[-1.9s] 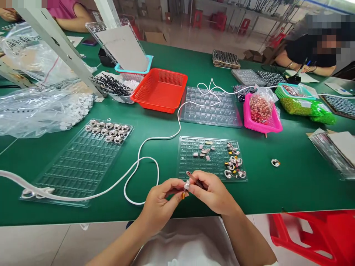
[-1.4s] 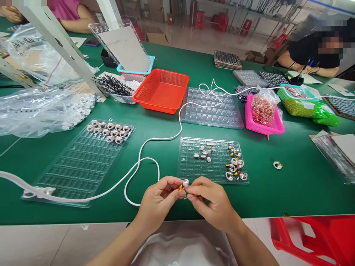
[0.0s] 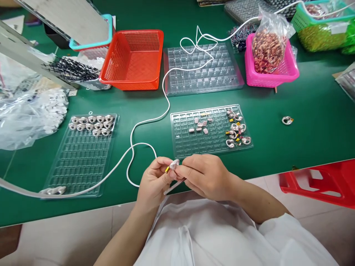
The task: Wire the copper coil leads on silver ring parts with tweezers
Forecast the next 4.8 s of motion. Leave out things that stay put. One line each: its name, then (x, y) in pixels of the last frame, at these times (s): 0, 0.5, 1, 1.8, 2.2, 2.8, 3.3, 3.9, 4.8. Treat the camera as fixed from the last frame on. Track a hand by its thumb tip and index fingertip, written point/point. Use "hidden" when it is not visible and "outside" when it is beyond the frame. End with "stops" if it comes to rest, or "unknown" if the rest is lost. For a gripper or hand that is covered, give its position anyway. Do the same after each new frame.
silver-white ring part: (174, 165) (178, 172) (179, 171) (174, 167) (173, 166) (175, 168) stops
metal tweezers: (175, 185) (187, 185) (185, 187) (221, 155) (229, 165) (214, 173) (212, 172) (210, 172) (209, 174)
left hand: (178, 171)/(171, 166) (170, 172)/(171, 168) (179, 170)/(183, 166) (176, 162)/(179, 160) (174, 163)/(176, 160) (175, 166)/(179, 162) stops
right hand: (184, 174)/(178, 176) (190, 177)/(180, 175) (189, 177)/(179, 177) (211, 158)/(197, 156) (213, 166)/(204, 161) (200, 176)/(194, 170) (199, 175)/(194, 170) (198, 174)/(192, 169) (196, 176)/(188, 174)

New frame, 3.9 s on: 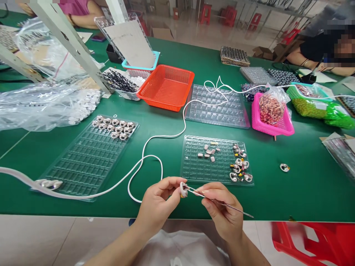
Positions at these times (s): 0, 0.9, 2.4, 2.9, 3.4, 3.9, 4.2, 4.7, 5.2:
silver-white ring part: (183, 190) (183, 190) (191, 196) (191, 198) (186, 190) (188, 191) (189, 189) (188, 189) (189, 193)
metal tweezers: (220, 202) (218, 204) (205, 189) (205, 189) (215, 186) (205, 186) (207, 188) stops
left hand: (184, 188)/(186, 183) (184, 188)/(187, 185) (190, 194)/(197, 187) (190, 197)/(199, 190) (189, 187)/(191, 183) (188, 187)/(191, 184) (190, 186)/(191, 182) (190, 187)/(192, 181) (188, 193)/(191, 187)
right hand: (205, 202)/(205, 195) (204, 203)/(200, 200) (193, 192)/(197, 193) (193, 197)/(199, 195) (201, 191)/(197, 189) (193, 195)/(192, 195) stops

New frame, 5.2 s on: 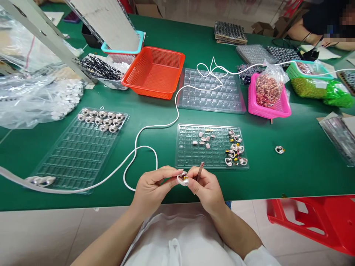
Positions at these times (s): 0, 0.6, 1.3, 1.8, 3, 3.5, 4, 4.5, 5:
silver-white ring part: (183, 179) (186, 179) (186, 185) (188, 181) (178, 175) (179, 175) (185, 172) (188, 169) (184, 174)
metal tweezers: (199, 175) (198, 173) (199, 174) (200, 172) (191, 200) (185, 203) (213, 181) (217, 136) (201, 176)
small silver cap: (213, 137) (213, 137) (213, 137) (213, 137) (213, 137) (213, 137) (213, 137) (213, 134) (191, 173)
left hand: (182, 179)/(184, 174) (182, 181)/(187, 177) (182, 183)/(189, 183) (184, 185)/(190, 179) (181, 175)/(179, 172) (181, 173)/(178, 170) (189, 171)/(186, 170) (190, 169)/(190, 169) (185, 171)/(188, 167)
right hand: (187, 180)/(188, 182) (187, 180)/(188, 180) (188, 184)/(188, 180) (189, 178)/(189, 177) (187, 190)/(182, 176) (185, 193)/(181, 177) (210, 178)/(202, 171) (215, 135)/(213, 136) (195, 178)/(192, 177)

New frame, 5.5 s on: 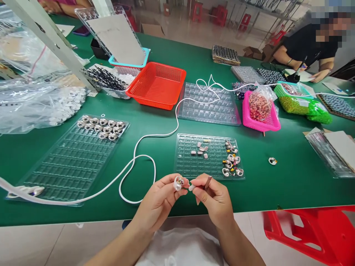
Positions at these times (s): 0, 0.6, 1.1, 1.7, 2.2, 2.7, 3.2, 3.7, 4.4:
silver-white ring part: (179, 183) (183, 190) (186, 191) (186, 191) (186, 190) (186, 190) (188, 193) (191, 195) (187, 200)
metal tweezers: (206, 185) (202, 185) (204, 190) (206, 187) (205, 192) (206, 192) (202, 186) (202, 186) (201, 194)
left hand: (184, 183)/(184, 182) (186, 186)/(185, 184) (186, 188)/(187, 186) (184, 191)/(190, 184) (183, 190)/(191, 182) (184, 190)/(192, 183) (183, 194)/(196, 185) (186, 197)/(197, 188) (190, 195)/(187, 192)
right hand: (194, 189)/(191, 184) (188, 190)/(186, 186) (189, 192)/(191, 187) (189, 191)/(189, 186) (191, 191)/(189, 187) (191, 193)/(190, 187) (189, 193)/(186, 185) (191, 194)/(186, 187) (189, 199)/(186, 196)

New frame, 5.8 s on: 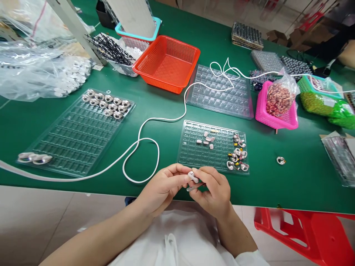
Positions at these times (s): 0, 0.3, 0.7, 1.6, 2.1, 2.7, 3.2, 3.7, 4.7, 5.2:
silver-white ring part: (193, 177) (194, 177) (194, 177) (189, 186) (189, 194) (183, 200) (187, 197) (186, 198) (204, 190) (204, 184)
metal tweezers: (196, 186) (199, 183) (201, 180) (209, 182) (202, 188) (202, 195) (199, 206) (198, 219) (210, 180) (211, 175)
small silver cap: (191, 174) (192, 175) (192, 174) (190, 183) (191, 189) (186, 194) (191, 192) (190, 195) (200, 190) (200, 185)
left hand: (195, 177)/(192, 174) (193, 177)/(192, 174) (193, 176)/(192, 174) (190, 184)/(189, 180) (191, 191)/(181, 181) (190, 195)/(182, 185) (191, 196)/(187, 181) (191, 196)/(188, 181) (199, 194)/(192, 180) (199, 194)/(198, 183)
right hand: (195, 181)/(191, 172) (197, 182)/(191, 173) (193, 180)/(190, 174) (196, 184)/(190, 178) (190, 194)/(186, 190) (189, 201)/(183, 193) (192, 200)/(185, 194) (192, 201)/(185, 195) (203, 192)/(192, 191) (203, 184)/(194, 190)

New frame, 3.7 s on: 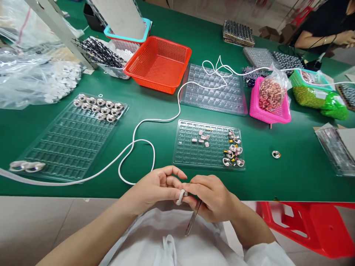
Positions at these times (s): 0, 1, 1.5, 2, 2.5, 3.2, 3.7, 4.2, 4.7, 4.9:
silver-white ring part: (181, 197) (199, 187) (199, 182) (199, 178) (198, 180) (187, 190) (184, 179) (184, 184) (185, 188) (188, 189)
metal tweezers: (194, 216) (205, 178) (206, 172) (203, 171) (205, 171) (203, 189) (194, 187) (193, 201) (190, 201) (200, 198)
small silver cap: (185, 194) (194, 188) (195, 183) (195, 180) (193, 181) (183, 187) (182, 177) (179, 190) (181, 193) (185, 195)
left hand: (186, 194)/(183, 180) (193, 191)/(187, 178) (194, 192)/(193, 181) (194, 190)/(195, 179) (193, 191)/(194, 178) (188, 198)/(192, 170) (181, 186)/(188, 184) (184, 179)/(179, 186) (186, 182)/(179, 190) (185, 183)/(183, 185)
right hand: (187, 199)/(180, 194) (197, 190)/(188, 189) (198, 181)/(190, 188) (198, 176)/(190, 185) (197, 179)/(188, 187) (182, 192)/(177, 192) (182, 183)/(179, 174) (184, 186)/(183, 170) (186, 190)/(180, 176) (189, 190)/(182, 178)

